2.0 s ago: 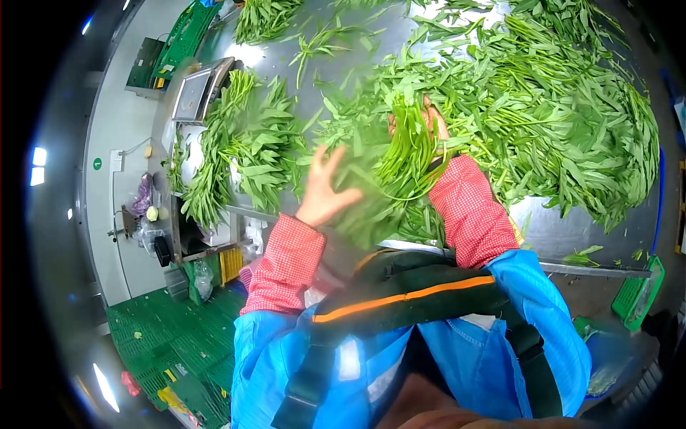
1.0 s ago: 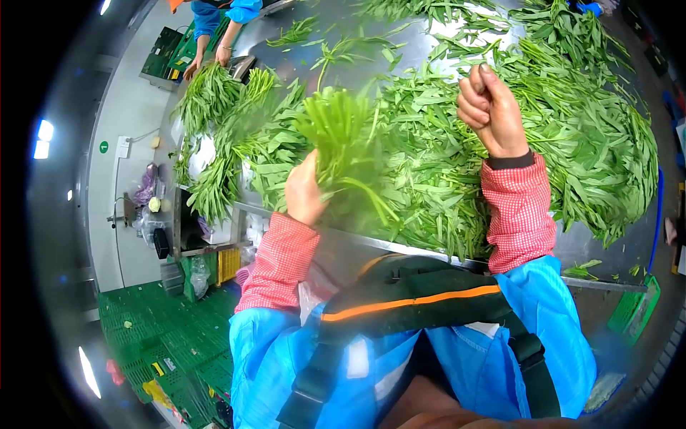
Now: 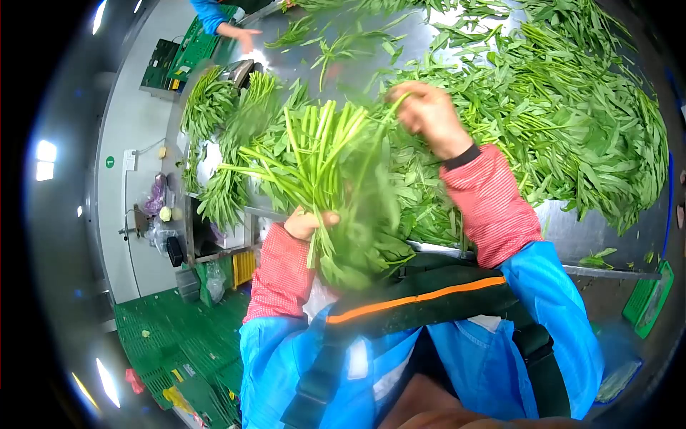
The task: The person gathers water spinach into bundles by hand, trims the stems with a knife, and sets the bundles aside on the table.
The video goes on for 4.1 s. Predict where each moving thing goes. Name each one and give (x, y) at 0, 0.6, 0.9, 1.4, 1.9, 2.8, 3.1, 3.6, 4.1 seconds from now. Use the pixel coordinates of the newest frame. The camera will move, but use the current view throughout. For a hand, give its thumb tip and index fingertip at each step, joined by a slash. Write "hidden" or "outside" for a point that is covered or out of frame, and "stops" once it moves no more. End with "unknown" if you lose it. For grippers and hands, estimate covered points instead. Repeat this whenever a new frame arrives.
water spinach bundle: (332, 193) (333, 161) (315, 163) (335, 173) (347, 162) (359, 184) (400, 180) (404, 148) (319, 70)
left hand: (336, 215)/(343, 184) (328, 186)/(325, 155) (310, 165)/(312, 140) (323, 182)/(329, 154) (337, 171)/(336, 148) (369, 195)/(371, 171) (417, 194)/(415, 168) (406, 190)/(389, 139) (304, 139)/(273, 89)
right hand: (396, 105)/(386, 99) (407, 111)/(408, 95) (404, 112)/(405, 104) (445, 72)/(442, 72) (382, 161)/(405, 158) (441, 165)/(437, 138) (417, 154)/(414, 106) (409, 90)/(414, 42) (336, 16)/outside

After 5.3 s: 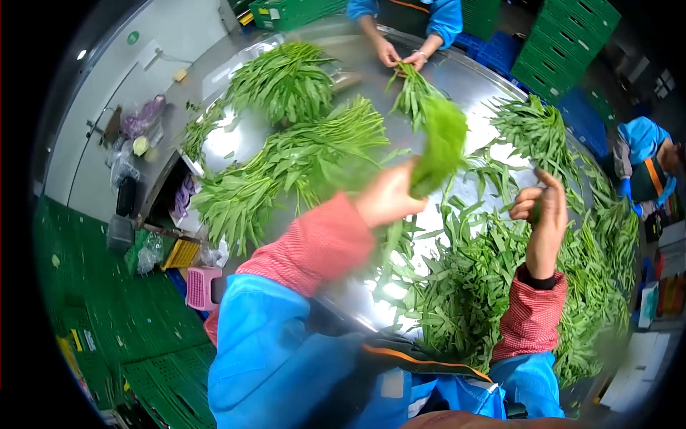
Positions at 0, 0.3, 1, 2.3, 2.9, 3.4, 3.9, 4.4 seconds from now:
water spinach bundle: (429, 166) (422, 190) (419, 252) (299, 69) (285, 88) stops
left hand: (426, 202)/(430, 169) (425, 221)/(431, 186) (433, 284)/(449, 252) (318, 76)/(293, 56) (456, 277)/(473, 254) (466, 350)/(478, 334) (503, 366)/(515, 350) (520, 371)/(529, 355)
right hand: (537, 191)/(534, 171) (480, 226)/(483, 214) (512, 241)/(514, 241) (425, 242)/(428, 242) (470, 286)/(481, 264) (539, 330)/(555, 320) (556, 343)/(564, 335) (559, 337)/(575, 325)

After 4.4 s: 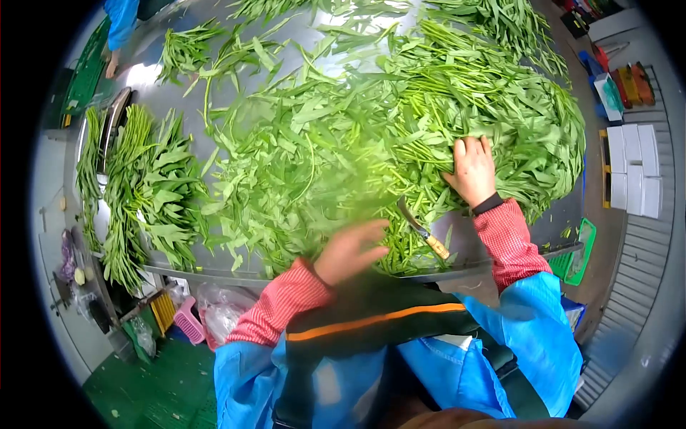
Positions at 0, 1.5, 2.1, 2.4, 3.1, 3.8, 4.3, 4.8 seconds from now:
water spinach bundle: hidden (422, 179) (470, 217) (417, 242) (392, 265) (379, 241) (277, 165) (300, 176)
curved knife with wooden handle: (423, 232) (423, 232) (423, 232) (423, 232) (423, 232) (423, 232) (421, 229) (396, 211)
left hand: (382, 250)/(385, 221) (413, 164)/(425, 165) (478, 238)/(497, 208) (394, 220)/(422, 213) (360, 239)/(385, 232) (338, 229)/(374, 197) (338, 182)/(335, 158) (345, 193)/(327, 181)
right hand: (448, 169)/(460, 142) (429, 192)/(444, 180) (460, 266)/(489, 233) (500, 241)/(512, 225) (467, 210)/(473, 198) (534, 165)/(549, 145) (430, 237)/(442, 228) (402, 238)/(407, 222)

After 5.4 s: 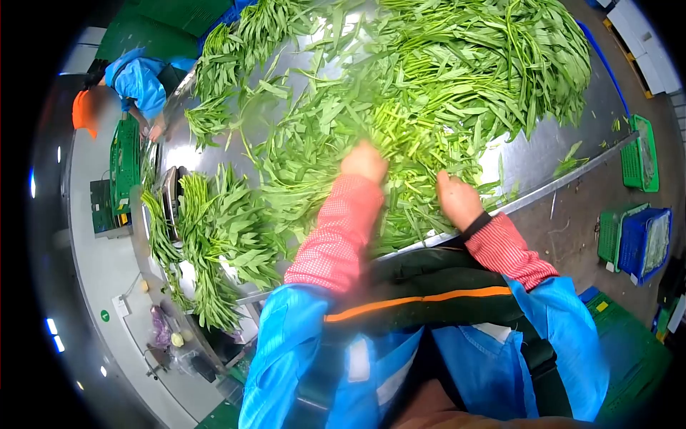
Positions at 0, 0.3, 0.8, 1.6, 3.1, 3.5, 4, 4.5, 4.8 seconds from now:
water spinach bundle: (338, 172) (339, 160) (259, 174) (294, 150) (291, 189) (301, 198) (296, 200) (288, 201) (297, 198)
curved knife with wooden handle: (439, 174) (485, 163) (487, 168) stops
left hand: (378, 159)/(362, 143) (355, 142)/(342, 133) (206, 140)/(219, 132) (336, 196)/(321, 178) (259, 229)/(254, 198) (257, 223)/(263, 191) (257, 227)/(261, 198) (273, 241)/(261, 213) (280, 241)/(271, 214)
right hand: (443, 184)/(445, 180) (491, 179)/(490, 158) (310, 201)/(297, 100) (308, 166)/(299, 156) (357, 129)/(355, 122) (328, 145)/(316, 124) (324, 128)/(320, 118) (356, 95)/(355, 93) (320, 135)/(322, 126)

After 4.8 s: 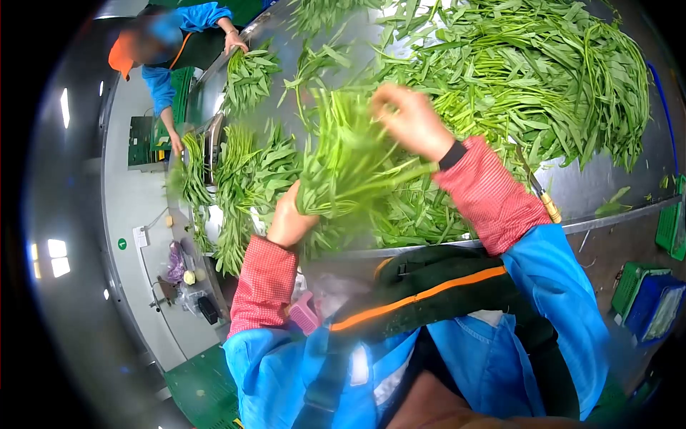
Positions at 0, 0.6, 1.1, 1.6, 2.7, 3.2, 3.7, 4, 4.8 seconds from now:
water spinach bundle: (343, 172) (331, 195) (333, 198) (322, 199) (322, 179) (308, 162) (323, 168) (324, 163) (334, 162)
left hand: (317, 210)/(314, 182) (315, 232)/(319, 206) (317, 245)/(322, 223) (313, 246)/(315, 222) (271, 195)/(281, 167) (269, 187)/(271, 161) (306, 200)/(291, 177) (308, 199)/(295, 178) (310, 197)/(293, 172)
right hand: (380, 116)/(384, 106) (398, 91)/(393, 90) (388, 85)/(384, 86) (409, 63)/(402, 68) (409, 78)/(406, 83) (369, 121)/(378, 84) (381, 108)/(379, 101) (366, 132)/(370, 126) (388, 134)/(389, 108)

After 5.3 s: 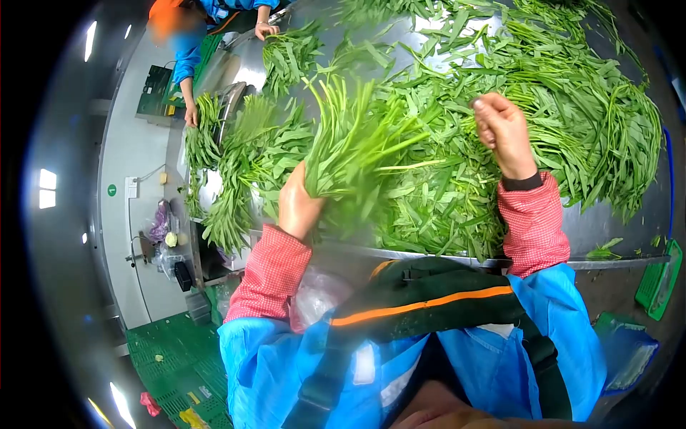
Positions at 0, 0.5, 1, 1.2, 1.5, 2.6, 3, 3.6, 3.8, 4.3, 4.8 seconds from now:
water spinach bundle: (348, 156) (347, 150) (356, 151) (356, 160) (356, 149) (355, 160) (343, 165) (354, 167) (359, 167) (357, 160) (354, 161)
left hand: (329, 185)/(318, 159) (325, 184)/(313, 159) (331, 183)/(324, 158) (316, 187)/(313, 161) (322, 177)/(329, 148) (313, 171)/(324, 143) (301, 183)/(310, 156) (310, 185)/(321, 158) (312, 186)/(326, 155) (311, 187)/(317, 153) (319, 183)/(323, 152)
right hand: (475, 102)/(472, 104) (438, 131)/(440, 134) (424, 126)/(422, 110) (455, 99)/(456, 94) (394, 146)/(398, 137) (413, 146)/(428, 136) (453, 110)/(453, 104) (416, 135)/(419, 121) (418, 137)/(417, 125) (431, 137)/(430, 121) (395, 142)/(399, 134)

